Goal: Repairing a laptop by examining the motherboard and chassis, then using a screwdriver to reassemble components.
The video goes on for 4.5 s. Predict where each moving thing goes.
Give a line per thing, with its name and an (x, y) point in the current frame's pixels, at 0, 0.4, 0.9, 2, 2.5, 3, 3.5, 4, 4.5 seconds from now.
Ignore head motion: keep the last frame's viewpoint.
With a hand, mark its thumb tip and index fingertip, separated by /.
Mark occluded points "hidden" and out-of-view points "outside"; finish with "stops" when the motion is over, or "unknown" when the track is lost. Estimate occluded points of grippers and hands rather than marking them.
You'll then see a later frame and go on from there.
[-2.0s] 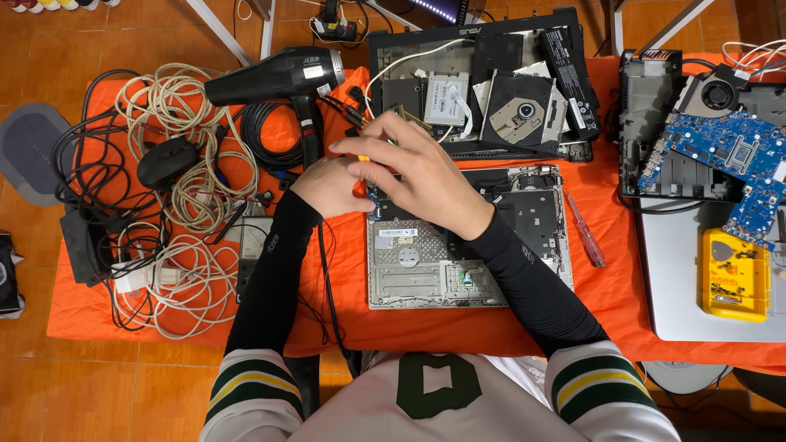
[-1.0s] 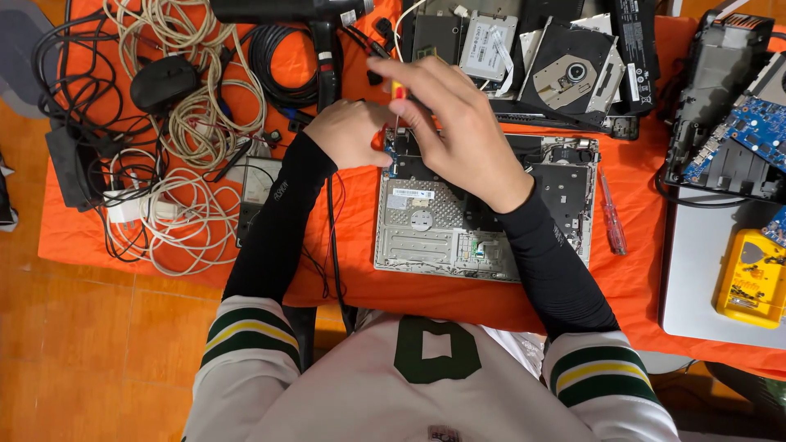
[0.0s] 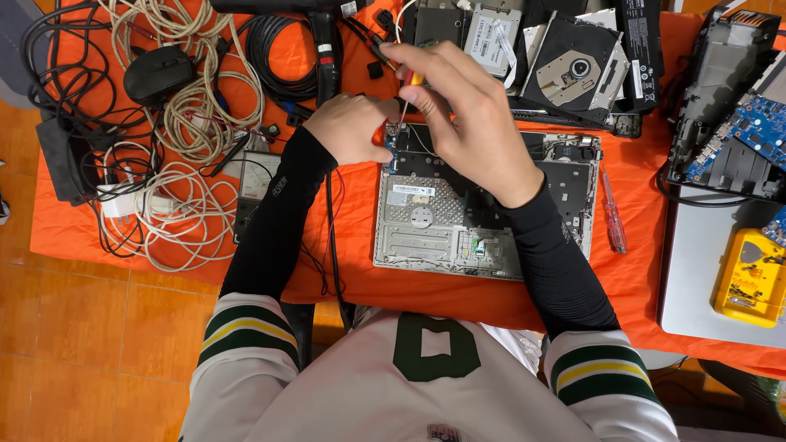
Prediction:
yellow and red screwdriver: (411, 91) (500, 42) hidden outside outside stops
left hand: (387, 160)/(392, 123) (393, 156)/(390, 121) (421, 142)/(423, 92) (415, 215)/(406, 187) stops
right hand: (402, 91)/(390, 53) (506, 28)/(520, 5) outside outside outside outside stops

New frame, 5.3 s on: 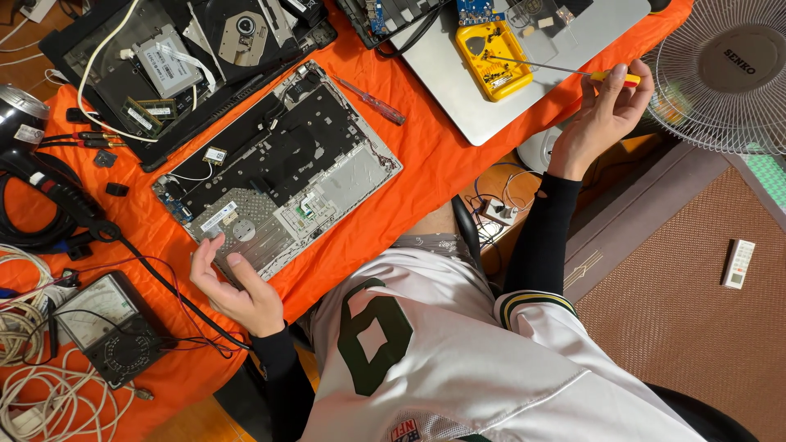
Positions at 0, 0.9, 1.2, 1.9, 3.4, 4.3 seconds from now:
yellow and red screwdriver: (581, 72) (434, 123) (403, 126) hidden (387, 138) (387, 138)
small blue circuit board: (179, 210) (179, 210) (183, 211) (156, 169) (250, 173) (252, 174)
left hand: (232, 254)/(207, 243) (184, 226)/(135, 226) (175, 214)/(152, 216) (140, 186)/(115, 177) (222, 181)/(203, 175) (233, 188)/(207, 168)
right hand: (621, 71)/(632, 63) (449, 126)/(465, 136) (416, 140)/(419, 143) (323, 143)/(318, 133) (230, 172)/(222, 155) (244, 178)/(239, 162)

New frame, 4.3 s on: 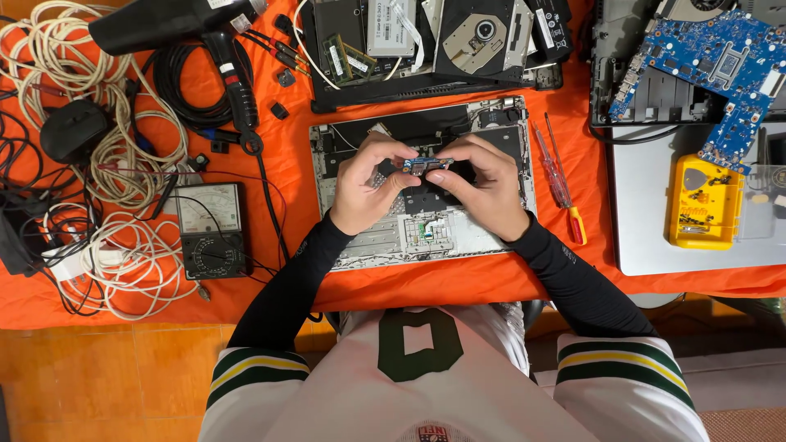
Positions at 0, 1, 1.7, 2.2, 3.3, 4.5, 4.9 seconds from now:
left hand: (420, 181)/(411, 154) (424, 182)/(414, 151) (421, 172)/(415, 158) (420, 173)/(413, 164) (417, 185)/(417, 149) (428, 186)/(428, 167) (415, 171)/(413, 156)
right hand: (433, 177)/(438, 160) (433, 179)/(438, 162) (434, 174)/(441, 158) (435, 175)/(442, 159) (440, 178)/(447, 171) (454, 162)/(453, 162) (438, 173)/(440, 154)

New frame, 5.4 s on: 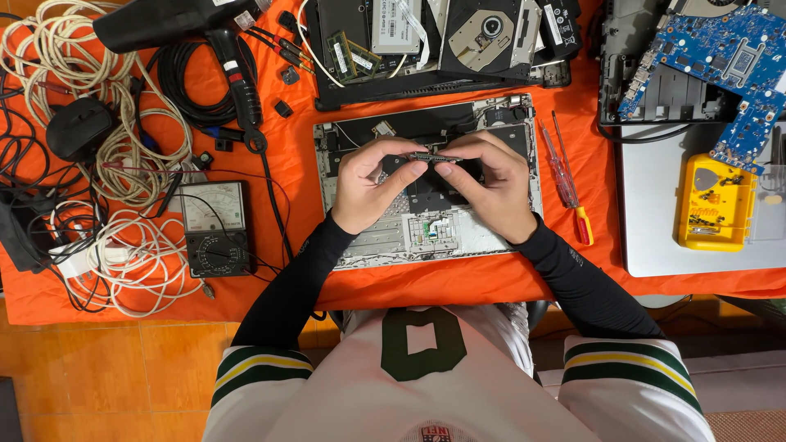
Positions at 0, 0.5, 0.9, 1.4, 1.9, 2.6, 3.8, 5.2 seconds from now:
small blue circuit board: (432, 157) (434, 158) (434, 156) (431, 162) (432, 161) (431, 162) (435, 174) (435, 161)
right hand: (442, 169)/(445, 155) (441, 171)/(443, 157) (443, 170)/(446, 160) (447, 168)/(444, 163) (448, 168)/(445, 164) (453, 159)/(446, 172) (458, 160)/(461, 180) (451, 173)/(451, 155)

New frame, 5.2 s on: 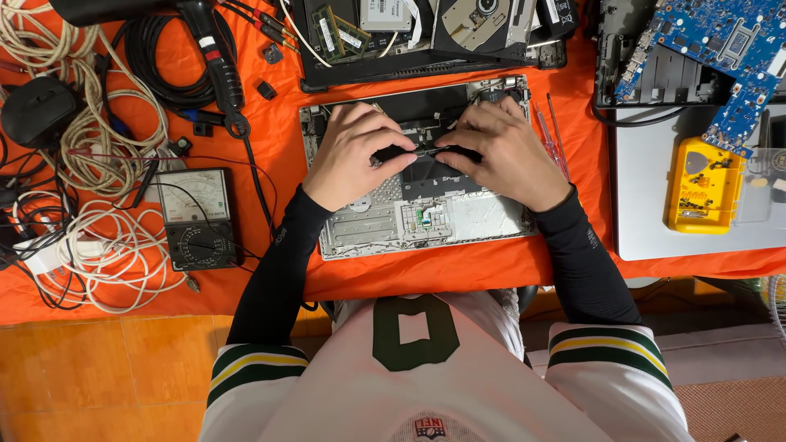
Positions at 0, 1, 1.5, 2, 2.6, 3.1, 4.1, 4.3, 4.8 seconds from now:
small blue circuit board: (426, 151) (405, 156) (427, 130) hidden hidden hidden (448, 154) (448, 154) hidden
red multimeter probe: hidden hidden hidden (134, 145) (412, 213) (451, 161) (497, 142) (486, 144) (475, 143)
black multimeter probe: hidden hidden hidden hidden hidden hidden (380, 110) (400, 122) (426, 141)
left hand: (412, 161)/(407, 149) (279, 146)/(273, 120) (79, 135)/(44, 122) (142, 154)/(128, 153) (349, 225)/(364, 204) (137, 184)/(121, 188) (389, 111)/(394, 101) (399, 117)/(404, 109) (422, 139)/(423, 132)
right hand: (442, 164)/(443, 145) (417, 174)/(413, 148) (411, 146)/(408, 121) (417, 138)/(410, 121) (395, 199)/(378, 183) (417, 150)/(416, 135) (477, 140)/(473, 149) (464, 141)/(464, 149) (453, 145)/(455, 149)

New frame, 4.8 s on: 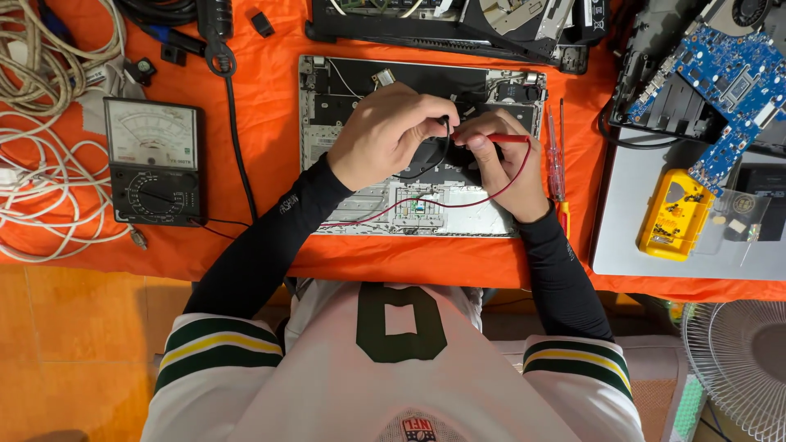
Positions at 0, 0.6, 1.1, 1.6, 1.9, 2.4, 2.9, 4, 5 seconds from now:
red multimeter probe: (497, 138) (492, 143) (486, 147) (491, 155) (495, 151) (488, 153) (488, 157) (490, 162) (496, 157)
right hand: (468, 135)/(464, 139) (463, 141)/(462, 144) (458, 141)/(458, 145) (460, 147)/(465, 151) (467, 146)/(463, 150) (458, 152)/(459, 151) (457, 150)/(457, 150) (460, 160)/(462, 156) (472, 155)/(469, 153)

